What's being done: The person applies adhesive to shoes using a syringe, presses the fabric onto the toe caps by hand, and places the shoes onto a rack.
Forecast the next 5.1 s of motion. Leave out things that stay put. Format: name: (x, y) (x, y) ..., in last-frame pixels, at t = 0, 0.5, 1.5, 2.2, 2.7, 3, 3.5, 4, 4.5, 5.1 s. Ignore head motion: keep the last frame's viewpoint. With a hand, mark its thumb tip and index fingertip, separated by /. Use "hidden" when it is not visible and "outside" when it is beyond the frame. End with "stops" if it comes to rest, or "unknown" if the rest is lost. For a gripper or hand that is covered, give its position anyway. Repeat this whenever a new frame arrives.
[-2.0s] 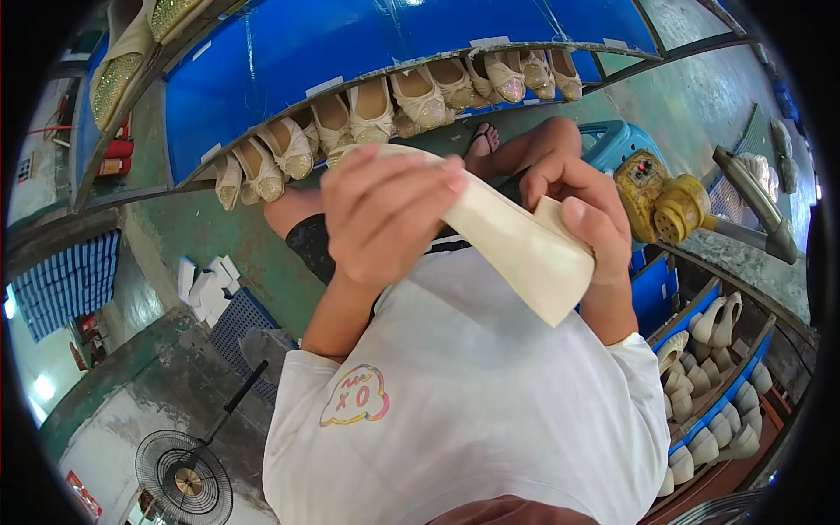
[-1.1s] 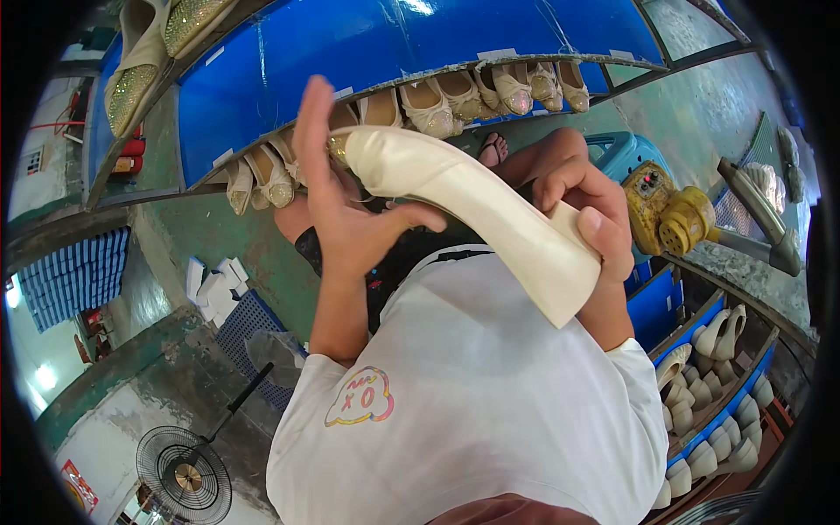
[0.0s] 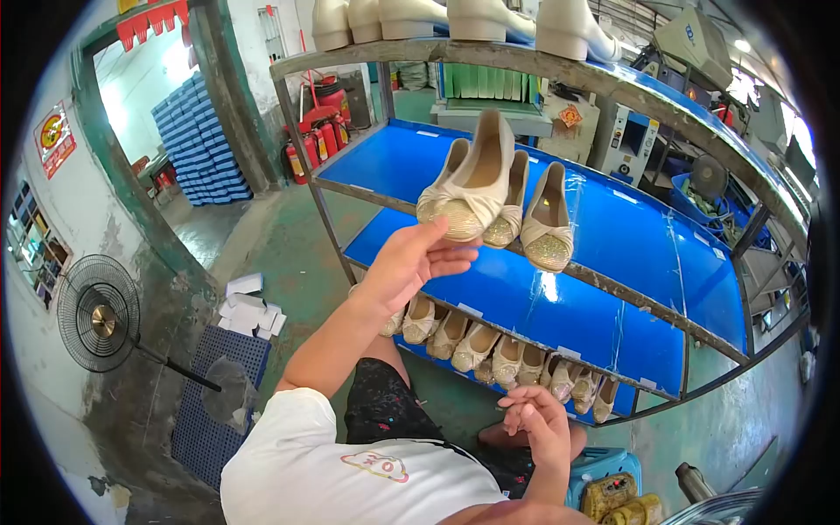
cream shoe with gold rhinestone toe: (331, 25) (329, 22) (539, 405) (552, 424) (547, 424) (528, 417) (520, 410) (509, 396) stops
clear plastic glue syringe: hidden hidden hidden hidden (603, 472) (603, 472) (601, 450) (597, 416) (563, 414) (565, 416)
left hand: (437, 218)/(466, 229) (335, 16)/(313, 2) (512, 422)/(532, 349) (557, 426)/(577, 395) (554, 454)/(571, 403) (539, 427)/(546, 397) (532, 428)/(540, 397) (524, 406)/(532, 374) (522, 405)/(539, 363) (523, 405)/(540, 363)
right hand: (526, 406)/(514, 394) (544, 422)/(537, 415) (531, 403)/(557, 387) (534, 419)/(571, 405) (528, 437)/(562, 417) (578, 498)/(592, 505) (584, 469)/(590, 477) (609, 445)/(612, 434) (580, 452)/(588, 442) (582, 452)/(589, 443)

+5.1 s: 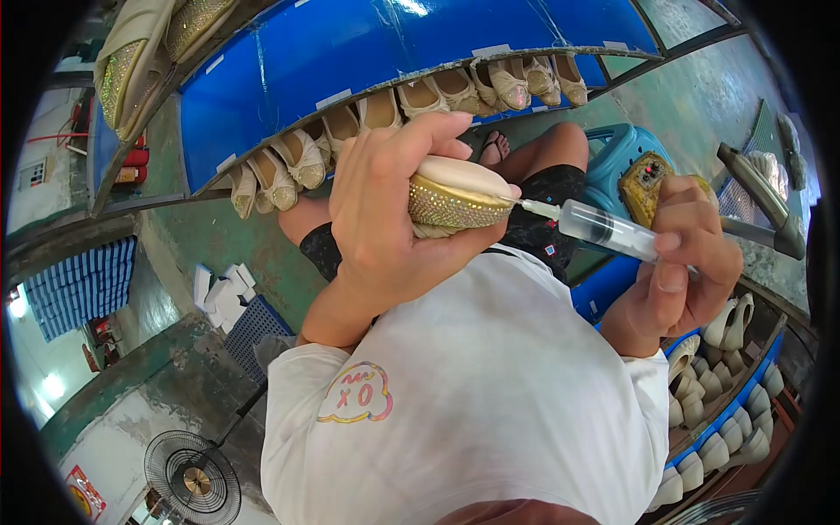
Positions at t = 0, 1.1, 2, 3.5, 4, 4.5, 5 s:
cream shoe with gold rhinestone toe: (458, 197) (450, 207) (438, 190) (472, 185) (474, 187) (431, 180) (115, 310)
clear plastic glue syringe: (608, 230) (610, 242) (621, 217) (612, 230) (617, 237) (679, 189) (667, 172)
left hand: (491, 190)/(458, 116) (494, 210)/(450, 123) (516, 216)/(391, 56) (510, 183)/(495, 15) (505, 187)/(496, 22) (463, 190)/(382, 88) (131, 371)/(119, 337)
right hand: (670, 278)/(664, 235) (669, 289)/(675, 250) (677, 261)/(680, 230) (663, 277)/(669, 245) (667, 282)/(670, 252) (717, 231)/(718, 215) (685, 192)/(680, 186)

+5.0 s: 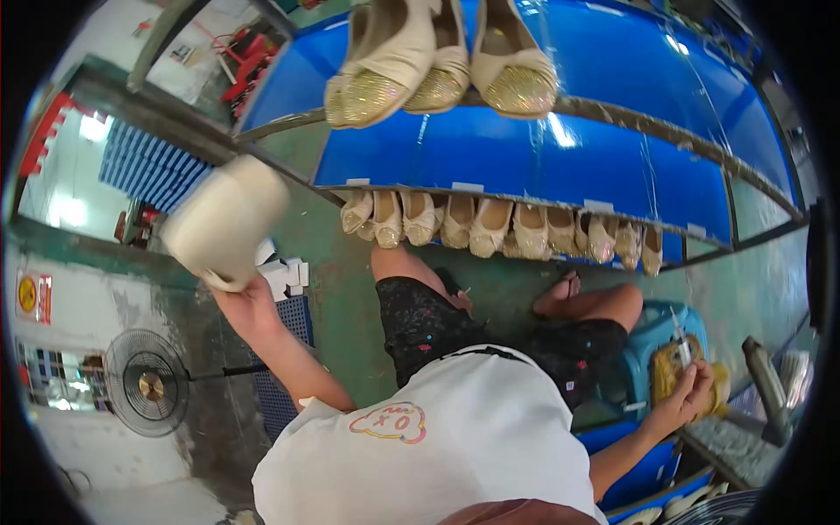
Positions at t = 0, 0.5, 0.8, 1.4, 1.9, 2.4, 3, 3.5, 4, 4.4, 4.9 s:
cream shoe with gold rhinestone toe: (226, 223) (297, 89) (302, 108) stops
cream shoe with gold rhinestone toe: hidden hidden outside (140, 59) (156, 186) (544, 257) (602, 304) (581, 323) (565, 324) (570, 329) (570, 343)
clear plastic glue syringe: (682, 346) (678, 335) (683, 341) (673, 390) hidden hidden hidden hidden hidden hidden hidden
left hand: (200, 272)/(211, 242) (280, 139)/(293, 124) (225, 124)/(211, 121) outside (196, 291)/(138, 255) (483, 338)/(453, 309) (512, 350)/(528, 329) (563, 337)/(567, 277) (553, 316)/(564, 283) (564, 314)/(570, 291) (562, 302)/(605, 274)
right hand: (694, 368)/(693, 363) (692, 349)/(688, 349) (695, 359)/(691, 358) (673, 392)/(679, 389) (670, 354)/(675, 352) (666, 343)/(669, 340) (608, 306)/(644, 271) (571, 314)/(600, 289) (570, 331)/(586, 297) (572, 336)/(586, 299) (567, 331)/(574, 294)

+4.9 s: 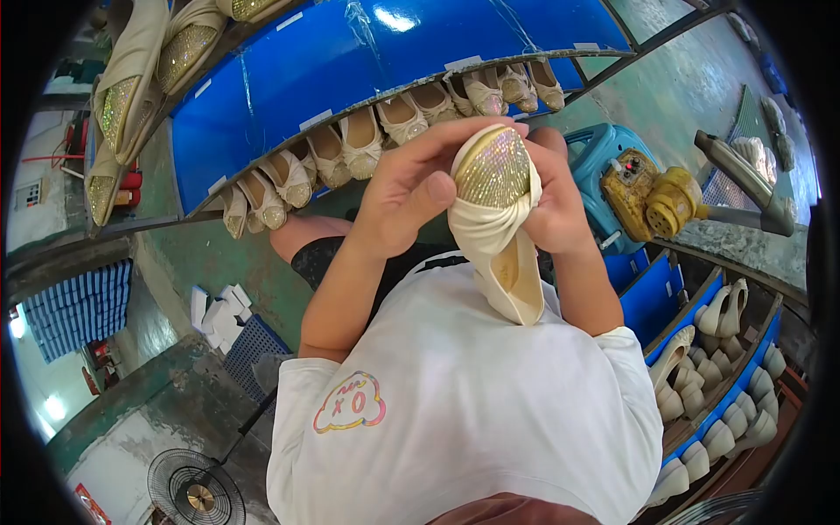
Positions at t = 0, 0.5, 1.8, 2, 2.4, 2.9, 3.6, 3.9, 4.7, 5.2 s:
cream shoe with gold rhinestone toe: (496, 220) (512, 230) (475, 218) (468, 218) (468, 192) (486, 140) (728, 505) hidden hidden hidden
left hand: (446, 179)/(494, 118) (496, 239)/(498, 128) (458, 259)/(455, 214) (418, 232)/(452, 239) (414, 201)/(462, 227) (459, 158)/(515, 175) (563, 272)/(584, 259) (548, 264)/(572, 243) (391, 252)/(397, 216) (186, 344)/(191, 207)
right hand: (488, 207)/(470, 160) (493, 219)/(468, 188) (592, 159)/(547, 140) (587, 163)/(536, 134) (547, 287)/(574, 268) (479, 292)/(509, 275) (736, 460)/(735, 490) unknown

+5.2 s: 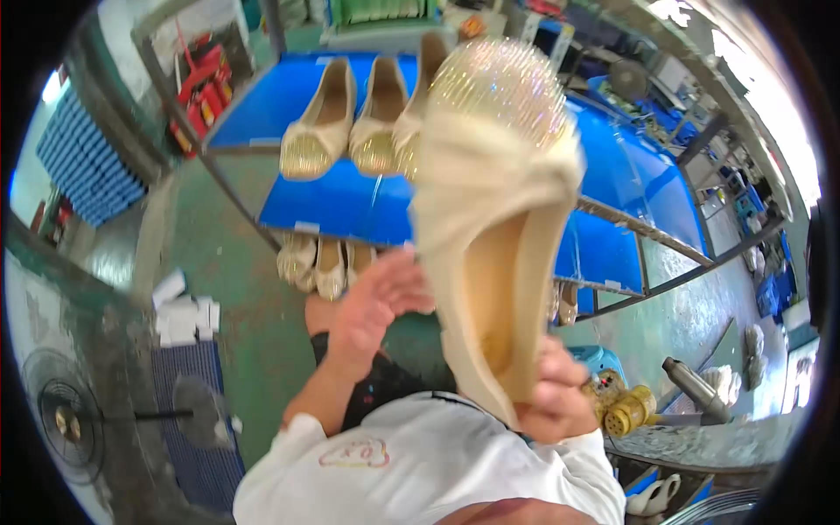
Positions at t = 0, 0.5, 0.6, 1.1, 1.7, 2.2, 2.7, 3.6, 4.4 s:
cream shoe with gold rhinestone toe: (496, 223) (523, 349) (527, 347) (529, 345) (529, 337) (524, 352) (537, 370) (606, 370) (625, 380)
left hand: (367, 339)/(399, 255) (534, 380)/(545, 318) (539, 371)/(547, 313) (537, 349)/(542, 315) (518, 342)/(519, 303) (526, 335)/(523, 314) (534, 347)/(529, 329) (520, 354)/(522, 328) (514, 365)/(520, 350)
right hand: (489, 372)/(508, 374) (505, 358)/(527, 317) (504, 353)/(528, 320) (506, 347)/(527, 323) (539, 348)/(543, 320) (521, 377)/(539, 338) (579, 410)/(595, 412) (618, 362)/(635, 353) (640, 374)/(656, 371)

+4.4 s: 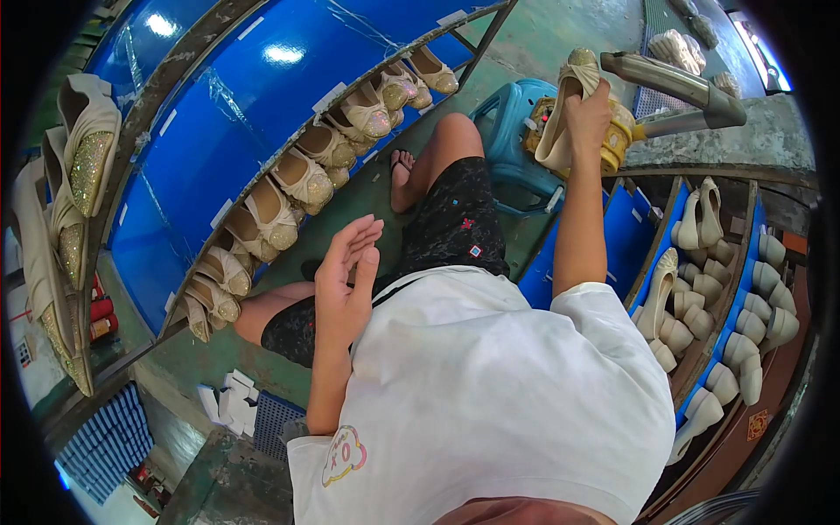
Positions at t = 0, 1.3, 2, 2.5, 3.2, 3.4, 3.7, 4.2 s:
cream shoe with gold rhinestone toe: (567, 112) (313, 286) (344, 305) (311, 316) (318, 323) stops
clear plastic glue syringe: hidden hidden hidden (475, 105) (386, 277) (387, 277) (385, 278) (398, 278)
left hand: (375, 249)/(370, 219) (310, 303)/(260, 257) (284, 300)/(285, 255) (283, 308)/(284, 268) (299, 319)/(289, 278) (300, 321)/(289, 280) stops
right hand: (581, 94)/(599, 79) (368, 257)/(304, 236) (516, 126)/(533, 111) (485, 113)/(481, 105) (439, 281)/(407, 274) (439, 276)/(405, 272) (439, 278)/(403, 275) (449, 277)/(415, 275)

